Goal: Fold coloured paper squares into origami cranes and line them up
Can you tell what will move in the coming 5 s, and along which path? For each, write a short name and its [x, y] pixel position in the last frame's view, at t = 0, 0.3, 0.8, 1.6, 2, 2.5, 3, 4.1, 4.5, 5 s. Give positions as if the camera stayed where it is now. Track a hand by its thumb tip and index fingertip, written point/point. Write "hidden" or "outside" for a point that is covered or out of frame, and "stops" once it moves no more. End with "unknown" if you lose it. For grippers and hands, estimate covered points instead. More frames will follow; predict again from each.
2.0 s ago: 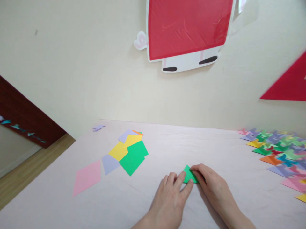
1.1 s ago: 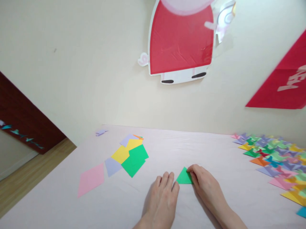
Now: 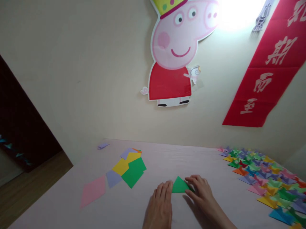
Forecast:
green origami paper: [180, 186] [180, 186] [178, 196] [181, 191] [180, 193] [180, 193] [180, 192] [183, 194] [180, 196] [181, 197]
left hand: [165, 206]/[171, 184] [165, 211]/[169, 180] [178, 220]/[176, 185] [181, 218]/[180, 194] [182, 217]/[181, 194] [182, 216]/[181, 194] [183, 217]/[184, 198] [171, 213]/[171, 193] [173, 220]/[173, 187] outside/[181, 196]
right hand: [190, 189]/[186, 181] [186, 192]/[179, 178] [188, 192]/[179, 195] [184, 191]/[186, 195] [186, 189]/[184, 187] [184, 189]/[183, 192] [184, 189]/[183, 193] [195, 196]/[191, 188] [188, 201]/[182, 200] [190, 205]/[187, 206]

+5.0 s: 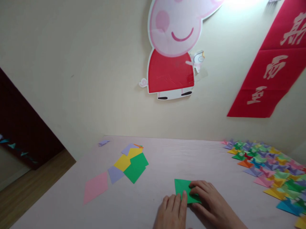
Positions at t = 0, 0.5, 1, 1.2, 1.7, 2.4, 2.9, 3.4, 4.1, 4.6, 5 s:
green origami paper: [185, 191] [183, 185] [184, 184] [184, 184] [184, 184] [183, 184] [184, 185] [185, 183] [184, 186] [181, 168] [178, 164]
left hand: [194, 224]/[185, 190] [191, 222]/[187, 192] [192, 220]/[187, 188] [192, 219]/[187, 188] [193, 218]/[187, 188] [193, 218]/[187, 188] [186, 221]/[182, 189] [186, 219]/[180, 189] [183, 185]/[188, 178] [174, 182]/[181, 176] [175, 187]/[182, 175]
right hand: [194, 199]/[191, 199] [189, 181]/[191, 187] [188, 178]/[191, 184] [188, 179]/[191, 184] [188, 178]/[190, 184] [188, 179]/[189, 183] [191, 186]/[185, 179] [198, 187]/[193, 173] [192, 197]/[183, 194] [188, 182]/[179, 178] [187, 172]/[177, 168]

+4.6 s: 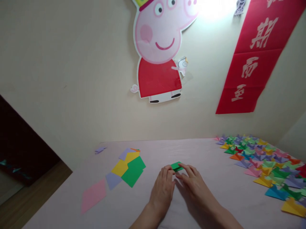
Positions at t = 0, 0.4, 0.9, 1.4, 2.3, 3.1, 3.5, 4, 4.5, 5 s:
green origami paper: [176, 167] [174, 164] [181, 189] [177, 183] [177, 183] [177, 183] [177, 183] [177, 183] [172, 176] [168, 171]
left hand: [170, 182]/[177, 175] [172, 186]/[177, 173] [174, 194]/[181, 186] [172, 194]/[175, 188] [191, 220]/[180, 189] [191, 218]/[180, 190] [187, 213]/[179, 191] [176, 214]/[170, 193] [169, 182]/[162, 165] [167, 171]/[161, 160]
right hand: [184, 180]/[176, 177] [182, 170]/[173, 168] [189, 193]/[177, 191] [184, 184]/[184, 189] [178, 178]/[178, 179] [179, 178]/[178, 180] [177, 185]/[177, 181] [188, 182]/[180, 170] [176, 170]/[178, 174] [174, 172]/[171, 168]

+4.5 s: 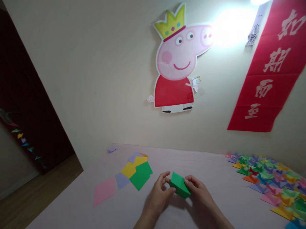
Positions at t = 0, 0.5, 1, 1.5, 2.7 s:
green origami paper: [179, 185] [175, 180] [175, 179] [174, 183] [178, 185]
left hand: [176, 190]/[170, 173] [175, 179]/[169, 168] [176, 185]/[174, 174] [174, 178]/[173, 175] [174, 178]/[174, 182]
right hand: [184, 180]/[184, 185] [181, 182]/[178, 178] [182, 183]/[180, 183] [181, 181]/[180, 185] [181, 181]/[180, 182]

